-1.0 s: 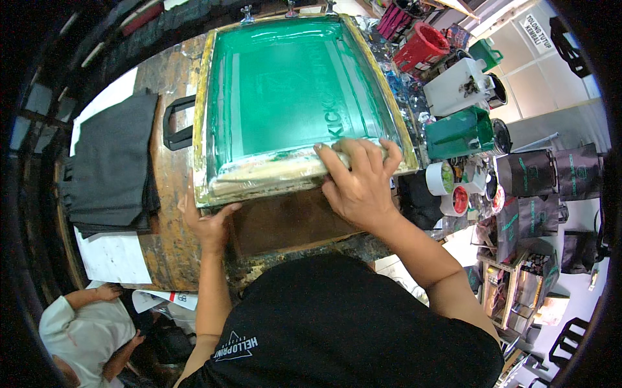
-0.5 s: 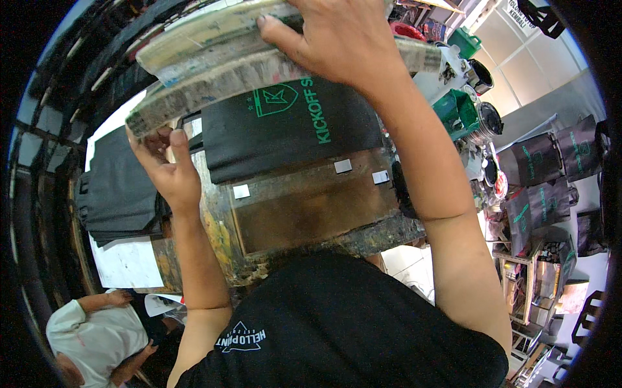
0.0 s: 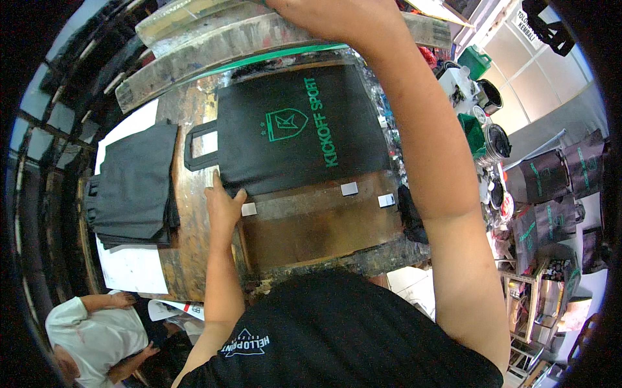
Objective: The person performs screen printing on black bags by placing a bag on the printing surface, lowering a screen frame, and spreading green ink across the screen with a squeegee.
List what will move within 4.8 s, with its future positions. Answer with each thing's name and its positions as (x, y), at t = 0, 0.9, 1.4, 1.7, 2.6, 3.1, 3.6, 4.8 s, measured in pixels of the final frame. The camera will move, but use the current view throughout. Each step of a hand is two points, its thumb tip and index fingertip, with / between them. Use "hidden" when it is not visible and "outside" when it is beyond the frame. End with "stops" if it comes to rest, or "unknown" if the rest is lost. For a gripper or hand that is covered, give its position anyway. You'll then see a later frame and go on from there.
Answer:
screen printing frame with green mesh: (277, 44) (256, 57) (246, 61) (234, 60) (236, 56) (242, 60) (245, 60) (266, 54)
wooden squeegee: (219, 17) (229, 23) (226, 22) (232, 15) (224, 15) (223, 19) (224, 20) (185, 40)
black tote bag with green logo: (299, 129) (241, 152) (161, 213) (130, 244) hidden hidden hidden hidden
plain black tote bag: (134, 182) (134, 182) hidden hidden (133, 184) (132, 187) (198, 156) (295, 133)
left hand: (241, 194)/(212, 172) (165, 149)/(158, 130) (107, 262)/(100, 255) (108, 249)/(99, 252) (159, 192)/(159, 192) (157, 182)/(153, 187) (265, 137)/(259, 132) (370, 173)/(366, 137)
right hand: outside (259, 9)/outside (260, 9)/outside (271, 2)/outside (259, 3)/outside (254, 7)/outside (255, 9)/outside outside

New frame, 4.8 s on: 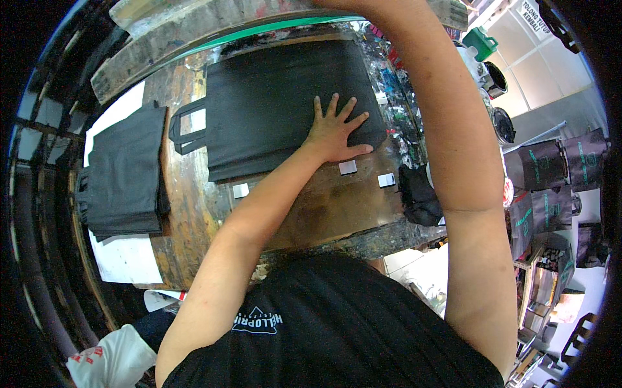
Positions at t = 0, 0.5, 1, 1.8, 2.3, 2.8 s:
screen printing frame with green mesh: (258, 21) (251, 35) (248, 40) (275, 103) (282, 110) (286, 106)
wooden squeegee: (165, 12) hidden hidden (271, 112) (287, 120) (285, 160)
plain black tote bag: (290, 109) (287, 111) (176, 144) stops
left hand: (369, 151)/(365, 113) (361, 163)/(350, 124) (347, 200)/(326, 158) (231, 178)/(202, 153) (260, 203)/(213, 177) (258, 205)/(212, 181)
right hand: outside outside outside (317, 115)/(311, 80) (336, 130)/(323, 99) (330, 157)/(317, 138)

